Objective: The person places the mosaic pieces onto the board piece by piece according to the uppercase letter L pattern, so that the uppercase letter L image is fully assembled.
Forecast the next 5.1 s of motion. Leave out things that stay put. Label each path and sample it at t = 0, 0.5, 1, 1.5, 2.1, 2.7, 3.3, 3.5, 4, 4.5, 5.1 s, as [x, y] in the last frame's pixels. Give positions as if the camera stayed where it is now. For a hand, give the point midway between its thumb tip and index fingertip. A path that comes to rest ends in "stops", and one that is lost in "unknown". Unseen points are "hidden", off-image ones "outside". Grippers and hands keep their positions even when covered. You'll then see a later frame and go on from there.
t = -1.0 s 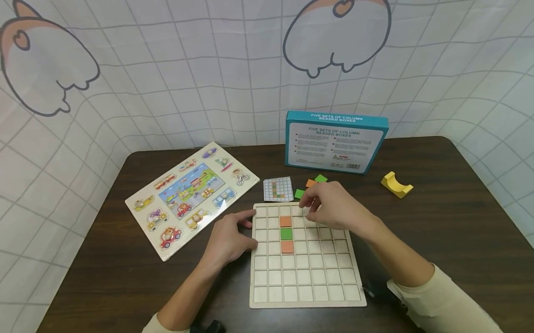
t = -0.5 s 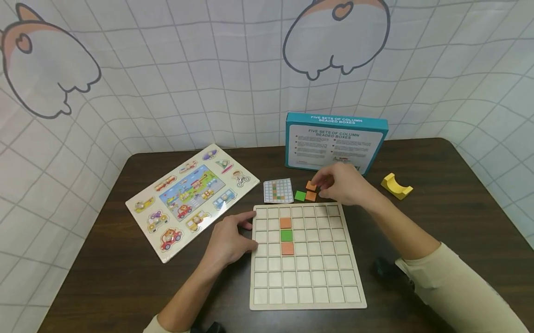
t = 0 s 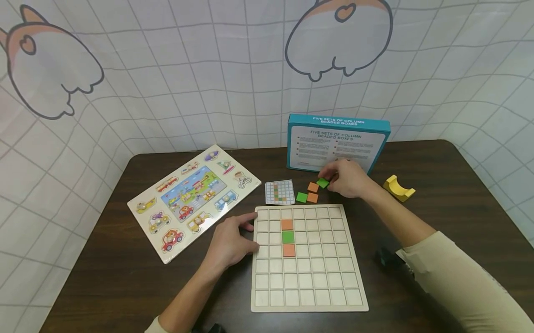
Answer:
green square mosaic tile: [322, 183] [322, 184] [324, 186] [324, 188] [325, 189] [325, 191] [323, 197] [322, 199] [321, 206] [318, 217] [312, 230]
right hand: [322, 182] [321, 184] [322, 188] [322, 188] [323, 189] [324, 190] [321, 197] [319, 199] [319, 206] [315, 215] [310, 229]

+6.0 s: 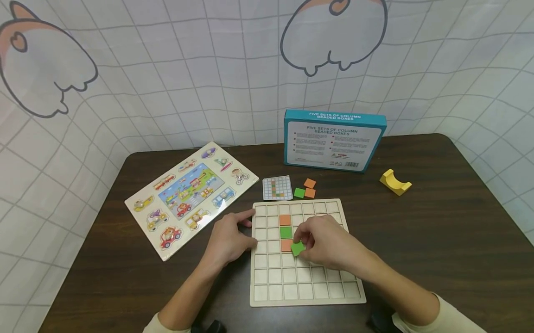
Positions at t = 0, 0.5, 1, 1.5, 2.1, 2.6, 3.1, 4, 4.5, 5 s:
green square mosaic tile: [298, 248] [294, 258] [291, 261] stops
right hand: [298, 247] [294, 256] [291, 259] [291, 258] [291, 257] [291, 256] [293, 253] [310, 207] [312, 194] [306, 192]

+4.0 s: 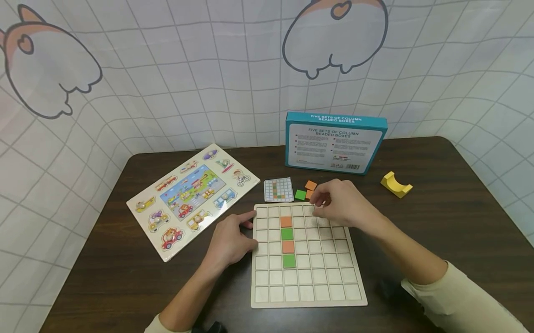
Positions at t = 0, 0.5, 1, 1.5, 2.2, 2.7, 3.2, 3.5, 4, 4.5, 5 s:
orange square mosaic tile: [310, 194] [310, 194] [311, 195] [310, 195] [311, 194] [312, 194] [313, 192] [313, 193] [311, 200] [307, 217] [304, 236]
right hand: [311, 208] [313, 196] [307, 194] [305, 194] [311, 192] [310, 192] [310, 192] [310, 193] [308, 200] [305, 216] [302, 234]

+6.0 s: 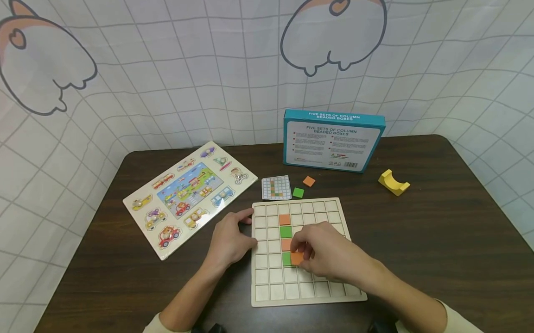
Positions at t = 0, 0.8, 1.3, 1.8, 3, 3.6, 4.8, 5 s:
orange square mosaic tile: [297, 259] [294, 269] [292, 274] stops
right hand: [295, 255] [292, 266] [293, 271] [291, 270] [290, 270] [289, 269] [292, 263] [294, 257]

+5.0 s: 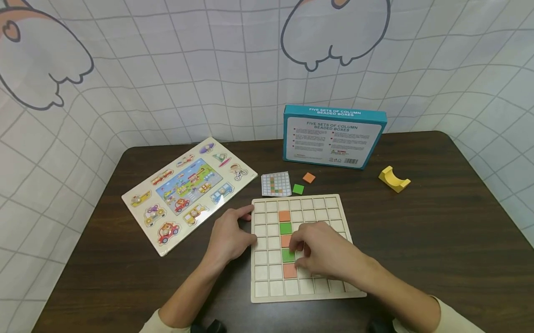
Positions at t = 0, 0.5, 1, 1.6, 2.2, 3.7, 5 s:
green square mosaic tile: [298, 189] [298, 189] [298, 189] [297, 189] [296, 188] [297, 187] [300, 207]
right hand: [294, 254] [303, 224] [301, 195] [295, 188] [294, 187] [294, 186] [297, 207]

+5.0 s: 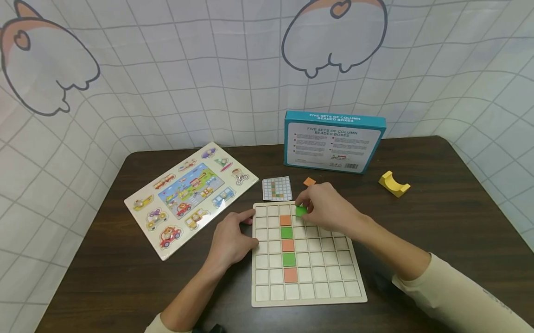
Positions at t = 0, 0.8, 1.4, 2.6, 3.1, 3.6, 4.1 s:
green square mosaic tile: [301, 211] [302, 232] [303, 247] [306, 269] [305, 272] stops
right hand: [298, 211] [299, 231] [300, 244] [302, 267] stops

